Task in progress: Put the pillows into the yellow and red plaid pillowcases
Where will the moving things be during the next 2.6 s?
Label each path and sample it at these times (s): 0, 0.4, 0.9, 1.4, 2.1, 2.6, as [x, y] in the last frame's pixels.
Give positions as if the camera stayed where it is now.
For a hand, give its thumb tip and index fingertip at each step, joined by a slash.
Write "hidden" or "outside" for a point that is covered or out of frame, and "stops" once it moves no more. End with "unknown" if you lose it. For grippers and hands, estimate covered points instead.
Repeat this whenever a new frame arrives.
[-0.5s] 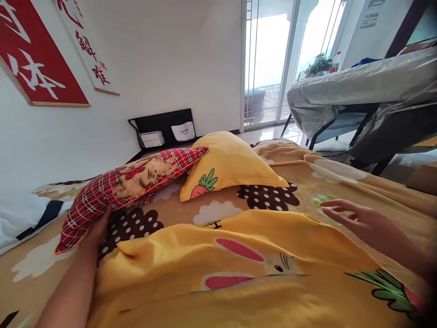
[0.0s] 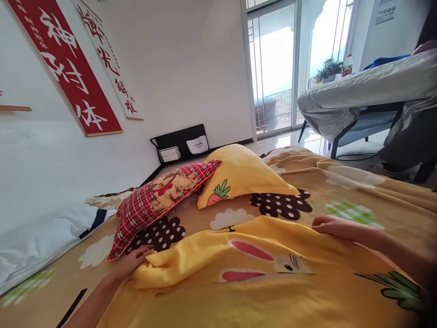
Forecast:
yellow rabbit-print pillowcase: [253, 273] [243, 266] [240, 258] [242, 261] [240, 268] [240, 268]
left hand: [151, 252]/[156, 252] [142, 252]/[138, 258] [148, 223]/[148, 227] [170, 228]/[174, 222] [149, 248]/[148, 238] [175, 253]/[175, 240]

